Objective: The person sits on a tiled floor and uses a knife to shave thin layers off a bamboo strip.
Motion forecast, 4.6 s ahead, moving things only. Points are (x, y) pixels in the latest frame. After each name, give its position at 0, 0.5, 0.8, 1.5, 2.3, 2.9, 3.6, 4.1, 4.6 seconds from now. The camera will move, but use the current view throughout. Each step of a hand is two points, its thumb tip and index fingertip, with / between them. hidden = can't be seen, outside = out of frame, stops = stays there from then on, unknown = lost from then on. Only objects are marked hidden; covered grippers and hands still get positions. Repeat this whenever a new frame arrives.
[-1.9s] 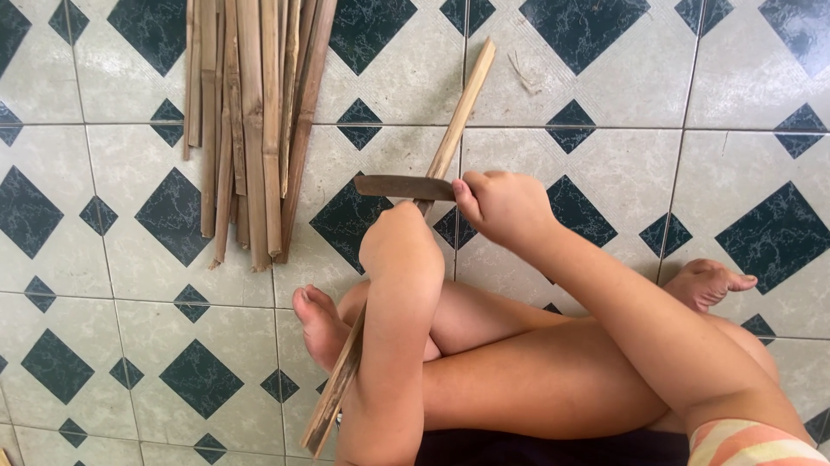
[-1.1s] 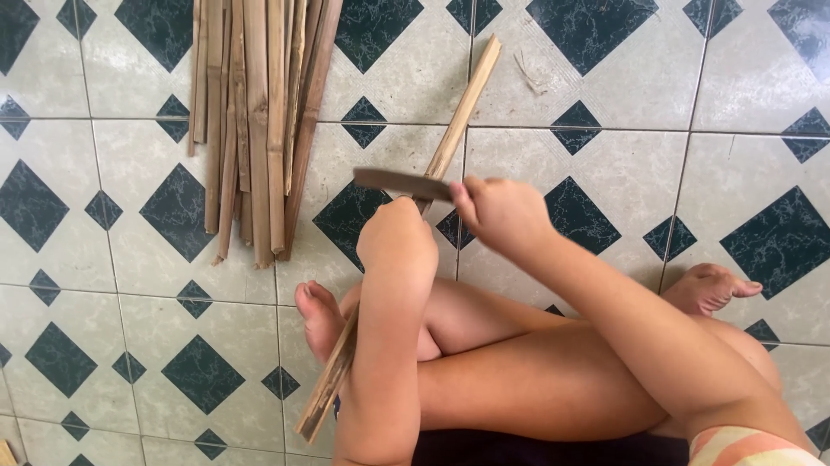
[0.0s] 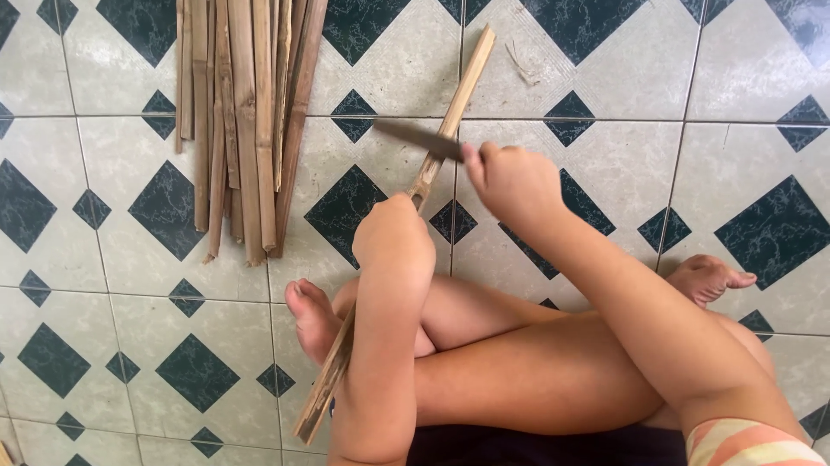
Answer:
split bamboo strip: (416, 199) (416, 202) (416, 205) (417, 205) (419, 207) (423, 212) stops
knife with black handle: (441, 145) (427, 171) (441, 153) (454, 143) (449, 153) (452, 159) (496, 101) (460, 145) (529, 94)
left hand: (412, 225)/(406, 225) (413, 229)/(409, 231) (413, 231)/(408, 231) (416, 229)/(409, 234) (416, 232)/(408, 235) (421, 235)/(412, 240) stops
right hand: (468, 152)/(494, 170) (456, 170)/(474, 196) (471, 155)/(490, 182) (481, 142)/(499, 174) (477, 151)/(497, 181) (481, 157)/(500, 178) (514, 115)/(530, 149) (490, 145)/(504, 172) (550, 104)/(572, 137)

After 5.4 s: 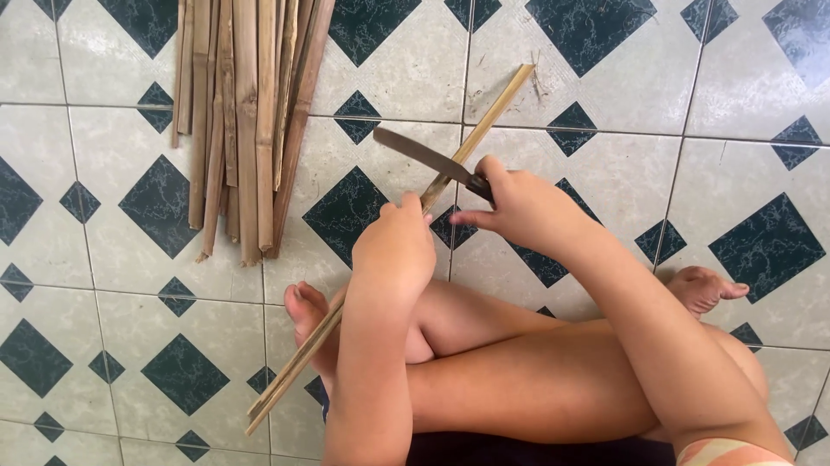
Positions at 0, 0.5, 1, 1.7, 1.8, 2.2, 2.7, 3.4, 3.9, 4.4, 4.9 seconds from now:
split bamboo strip: (425, 202) (424, 199) (426, 203) (426, 203) (425, 205) (425, 211) (424, 212) (420, 213) (415, 212) (406, 214) (408, 214)
knife with black handle: (450, 168) (455, 168) (443, 184) (448, 173) (481, 124) (481, 127) (470, 146) (504, 114) (487, 128) (513, 112) (509, 105)
left hand: (421, 214)/(409, 216) (422, 210)/(416, 222) (424, 215)/(416, 228) (421, 219)/(412, 231) (421, 223)/(412, 232) (413, 247)/(410, 235) (408, 258)/(408, 235) (402, 259)/(403, 231) (397, 256)/(402, 228) (394, 249)/(394, 229) (397, 241)/(397, 230)
right hand: (453, 211)/(483, 181) (494, 187)/(500, 189) (486, 212)/(491, 209) (489, 203)/(496, 196) (512, 161)/(521, 160) (513, 162)/(518, 165) (502, 176)/(510, 177) (534, 146)/(542, 151) (522, 164)/(528, 168) (523, 124)/(552, 151) (521, 119)/(544, 136)

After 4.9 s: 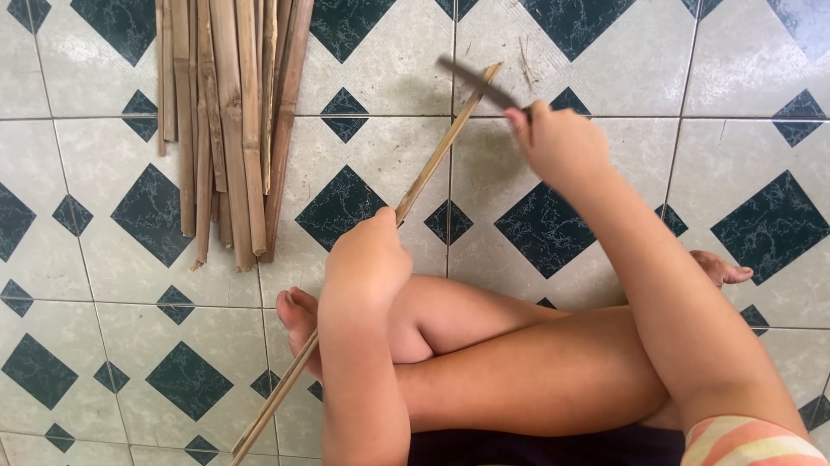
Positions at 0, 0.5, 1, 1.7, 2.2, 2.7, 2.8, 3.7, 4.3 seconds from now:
knife with black handle: (498, 97) (503, 97) (428, 178) (431, 158) (448, 130) (431, 154) (427, 171) (493, 97) (493, 96)
left hand: (388, 245)/(388, 233) (389, 241)/(389, 232) (412, 232)/(397, 237) (413, 226)/(396, 243) (416, 219)/(391, 250) stops
right hand: (511, 112)/(537, 127) (517, 113)/(541, 135) (453, 187)/(474, 203) (459, 178)/(476, 188) (470, 145)/(488, 163) (455, 168)/(473, 187) (452, 176)/(470, 191) (507, 115)/(526, 138) (510, 115)/(531, 134)

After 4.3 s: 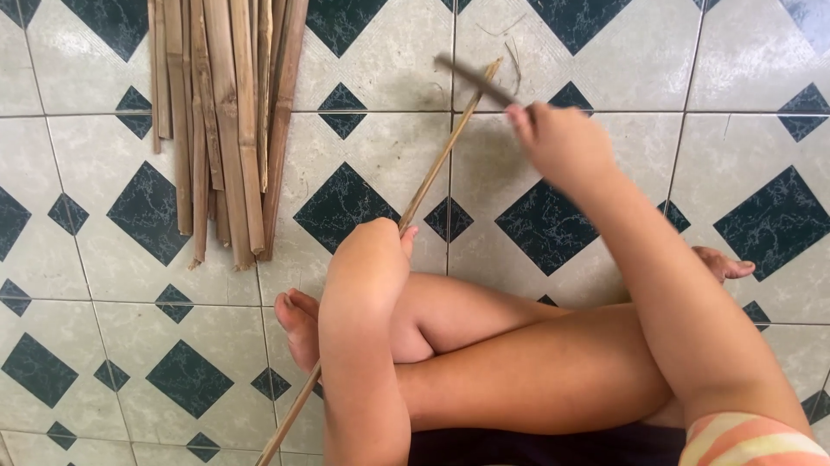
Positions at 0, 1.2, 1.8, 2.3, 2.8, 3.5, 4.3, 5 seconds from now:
knife with black handle: (494, 93) (484, 105) (458, 110) (460, 130) (461, 120) (463, 122) (440, 153) (454, 132)
left hand: (416, 222)/(392, 253) (419, 225)/(396, 253) (422, 220)/(393, 248) (412, 229)/(389, 253) (412, 235)/(390, 257) (413, 228)/(390, 250) (408, 230)/(394, 226) (401, 237)/(399, 229)
right hand: (511, 112)/(532, 131) (502, 123)/(516, 155) (481, 132)/(501, 152) (477, 150)/(497, 173) (487, 143)/(504, 150) (484, 139)/(502, 151) (460, 168)/(478, 187) (469, 149)/(494, 167)

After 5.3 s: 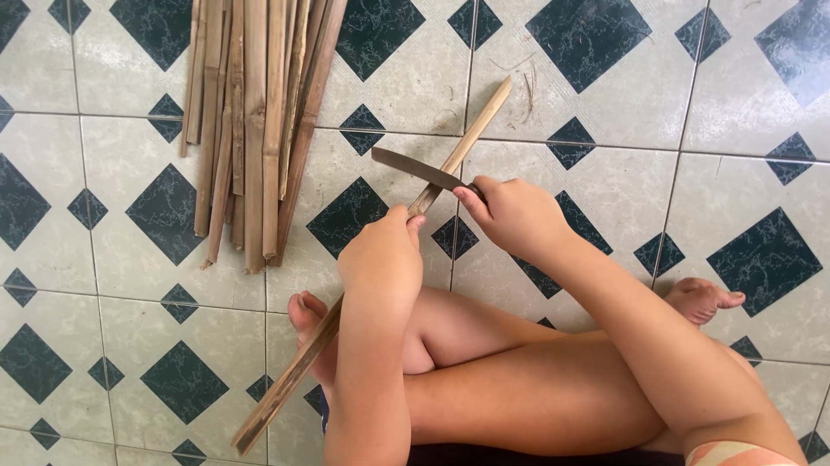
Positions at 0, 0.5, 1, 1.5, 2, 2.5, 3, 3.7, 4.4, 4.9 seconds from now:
knife with black handle: (441, 179) (438, 187) (441, 177) (444, 177) (437, 197) (468, 140) (435, 190) (464, 147) (467, 148) (465, 155)
left hand: (414, 216)/(409, 234) (407, 217)/(409, 226) (410, 224)/(411, 227) (414, 212)/(414, 223) (414, 216)/(413, 228) (421, 214)/(417, 229) (418, 221)/(417, 235) (422, 222)/(418, 237) (427, 227)/(420, 240) (420, 235)/(418, 233)
right hand: (461, 189)/(484, 207) (455, 199)/(480, 215) (459, 194)/(481, 205) (461, 190)/(485, 202) (458, 207)/(479, 214) (488, 158)/(503, 173) (456, 195)/(473, 207) (483, 160)/(494, 175) (489, 156)/(499, 176) (480, 168)/(497, 189)

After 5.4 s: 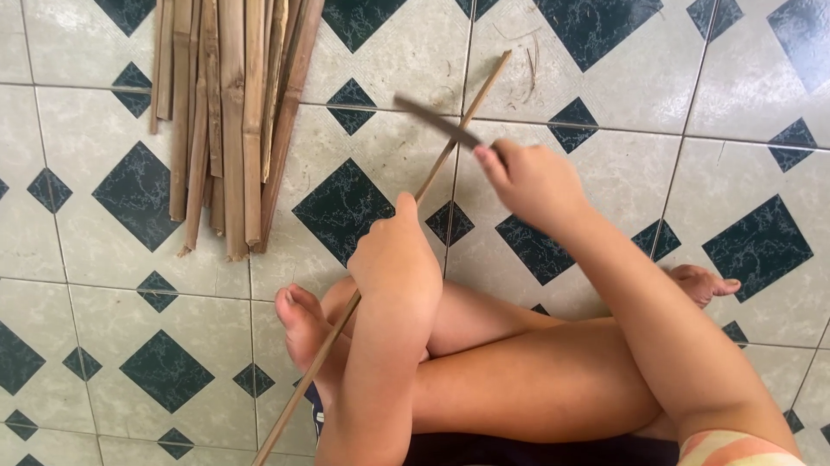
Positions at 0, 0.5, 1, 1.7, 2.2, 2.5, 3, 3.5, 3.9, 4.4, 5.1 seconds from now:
split bamboo strip: (416, 203) (415, 202) (416, 202) (414, 209) (395, 183) (393, 172) (422, 184) (433, 187) (416, 178) stops
knife with black handle: (459, 135) (473, 116) (473, 112) (499, 99) (496, 94) (438, 135) (548, 50) (533, 70) (439, 154) (445, 146) (490, 75)
left hand: (404, 251)/(409, 223) (405, 256)/(409, 223) (405, 254)/(411, 224) (408, 247)/(405, 229) (412, 185)/(391, 210) (395, 179)/(384, 197) (419, 189)/(411, 201) (428, 191)/(424, 199) (417, 181)/(409, 191) (412, 178)/(407, 185) (422, 186)/(407, 185)
right hand: (481, 151)/(496, 171) (493, 138)/(505, 163) (498, 134)/(507, 152) (516, 125)/(526, 150) (495, 141)/(517, 131) (481, 187)/(484, 156) (566, 112)/(584, 105) (536, 137)/(552, 119) (488, 184)/(493, 175) (503, 161)/(502, 153) (524, 132)/(523, 119)

